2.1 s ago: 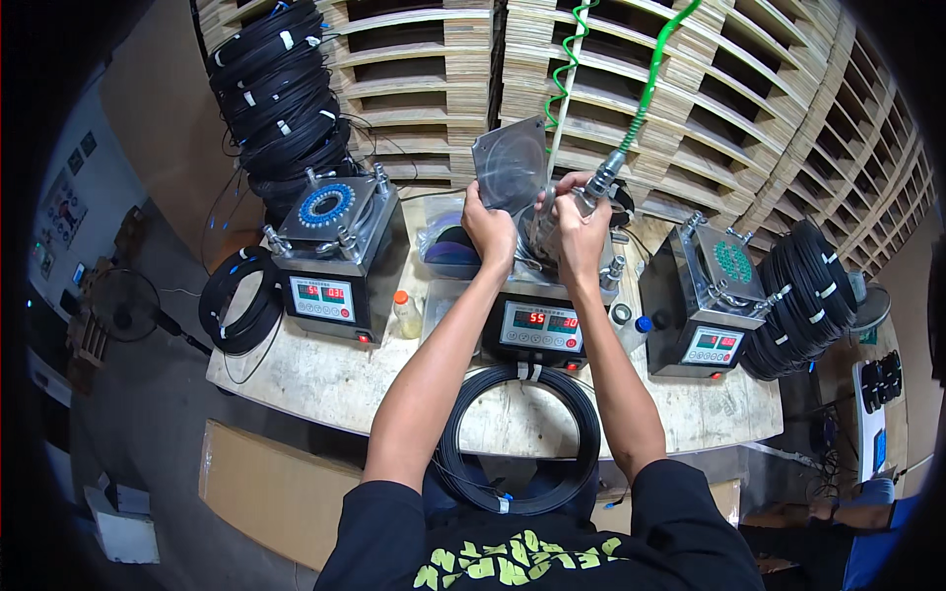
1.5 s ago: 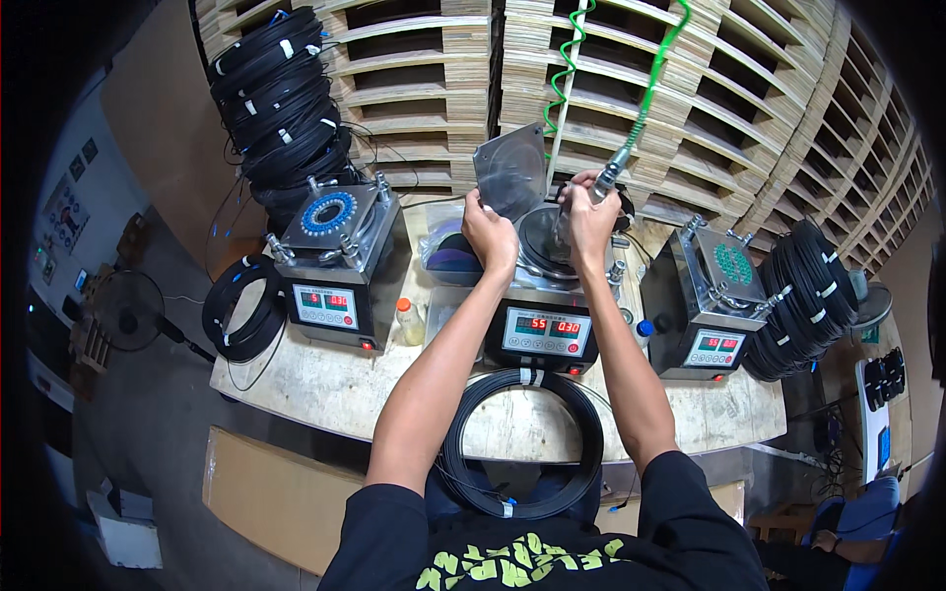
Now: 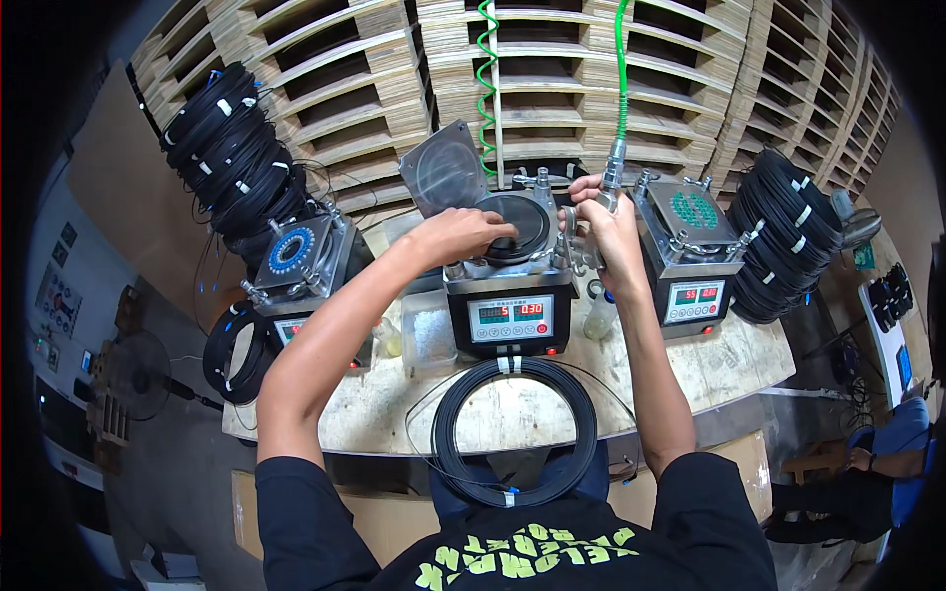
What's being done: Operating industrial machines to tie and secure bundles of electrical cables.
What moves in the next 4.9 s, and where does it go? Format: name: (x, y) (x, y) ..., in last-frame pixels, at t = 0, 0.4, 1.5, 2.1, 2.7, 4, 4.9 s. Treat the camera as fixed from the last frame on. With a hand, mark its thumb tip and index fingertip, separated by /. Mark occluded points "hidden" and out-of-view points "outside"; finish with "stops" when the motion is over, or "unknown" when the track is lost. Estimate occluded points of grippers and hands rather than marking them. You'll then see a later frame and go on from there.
metal air gun on green hose: (603, 204) (603, 208) (595, 202) (574, 195) (557, 193) (583, 160) (514, 132)
round black polishing pad: (513, 225) (515, 225) (512, 221) (497, 196) (473, 200) (509, 223) (502, 226)
left hand: (490, 243)/(515, 232) (483, 256)/(509, 229) (474, 251)/(508, 234) (481, 225)/(475, 202) (472, 218)/(467, 204) (478, 228)/(489, 221) (441, 218)/(421, 198)
right hand: (580, 204)/(575, 191) (582, 207)/(575, 196) (571, 207)/(563, 197) (552, 206)/(547, 195) (535, 203)/(532, 193) (566, 156)/(559, 144) (604, 214)/(596, 185)

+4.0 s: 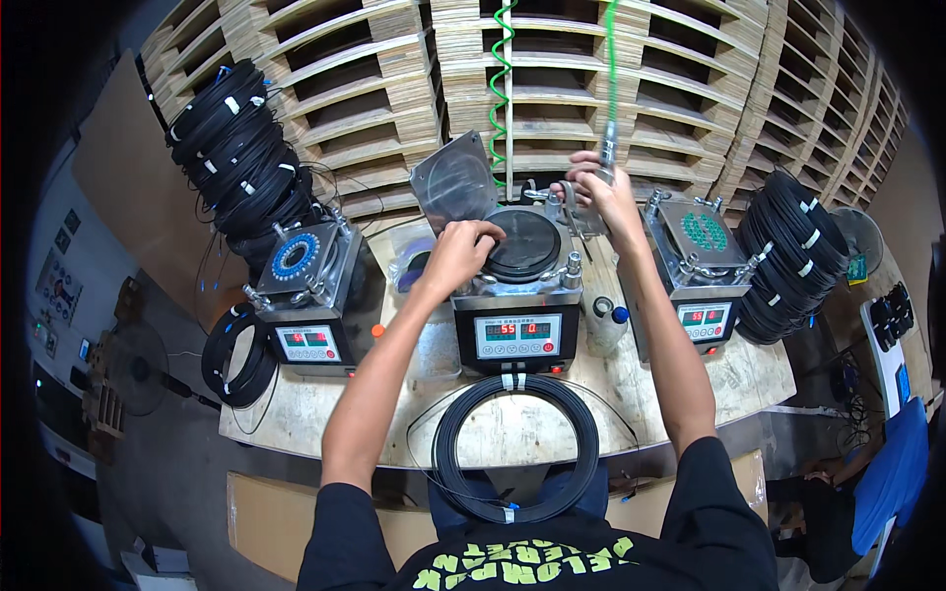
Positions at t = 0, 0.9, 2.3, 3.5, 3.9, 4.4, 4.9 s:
metal air gun on green hose: (600, 180) (532, 150) stops
clear bottle with blue cap: (610, 329) (610, 329) (507, 231) (541, 213) (612, 282) (609, 330) (606, 334)
left hand: (489, 243)/(500, 237) (451, 231)/(431, 210) (460, 235)/(437, 214) (458, 237)/(433, 214) (456, 234)/(432, 210) (449, 225)/(426, 218) (446, 239)/(447, 234)
right hand: (581, 174)/(574, 162) (614, 233)/(608, 203) (519, 225)/(517, 221) (566, 221)/(549, 198) (604, 286)/(618, 255) (605, 332)/(626, 305) (479, 153)/(476, 140)

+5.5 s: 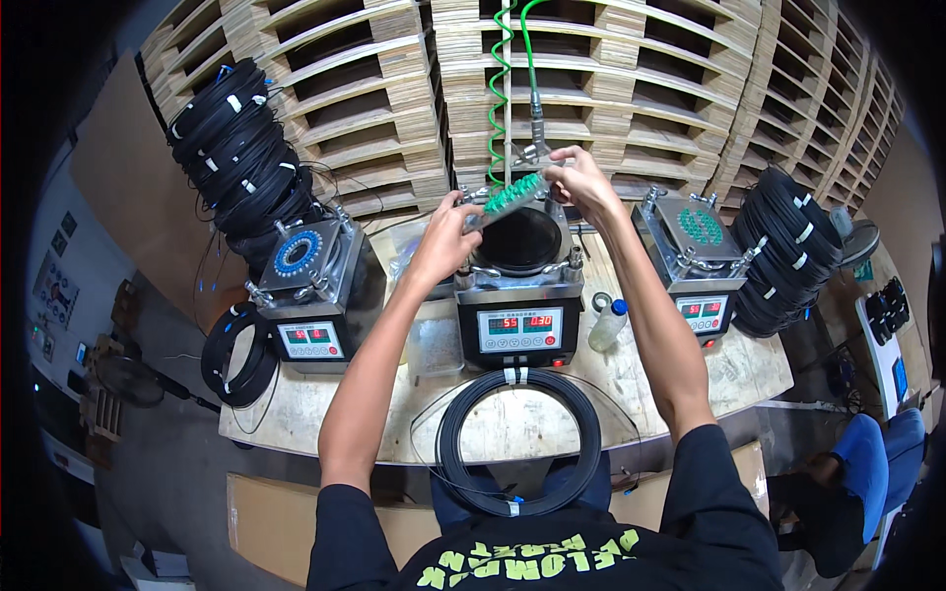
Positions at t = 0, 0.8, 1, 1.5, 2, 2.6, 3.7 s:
square metal fixture plate with green connectors: (511, 197) (512, 207) (517, 217) stops
left hand: (479, 231)/(478, 210) (480, 214)/(459, 184) (485, 228)/(465, 197) (482, 233)/(463, 206) (479, 239)/(466, 217) (449, 312)/(446, 301) (471, 413)/(453, 390)
right hand: (543, 171)/(550, 158) (556, 203)/(558, 187) (557, 211)/(559, 195) (554, 221)/(559, 204) (556, 224)/(557, 212) (600, 301)/(593, 292) (569, 402)/(575, 374)

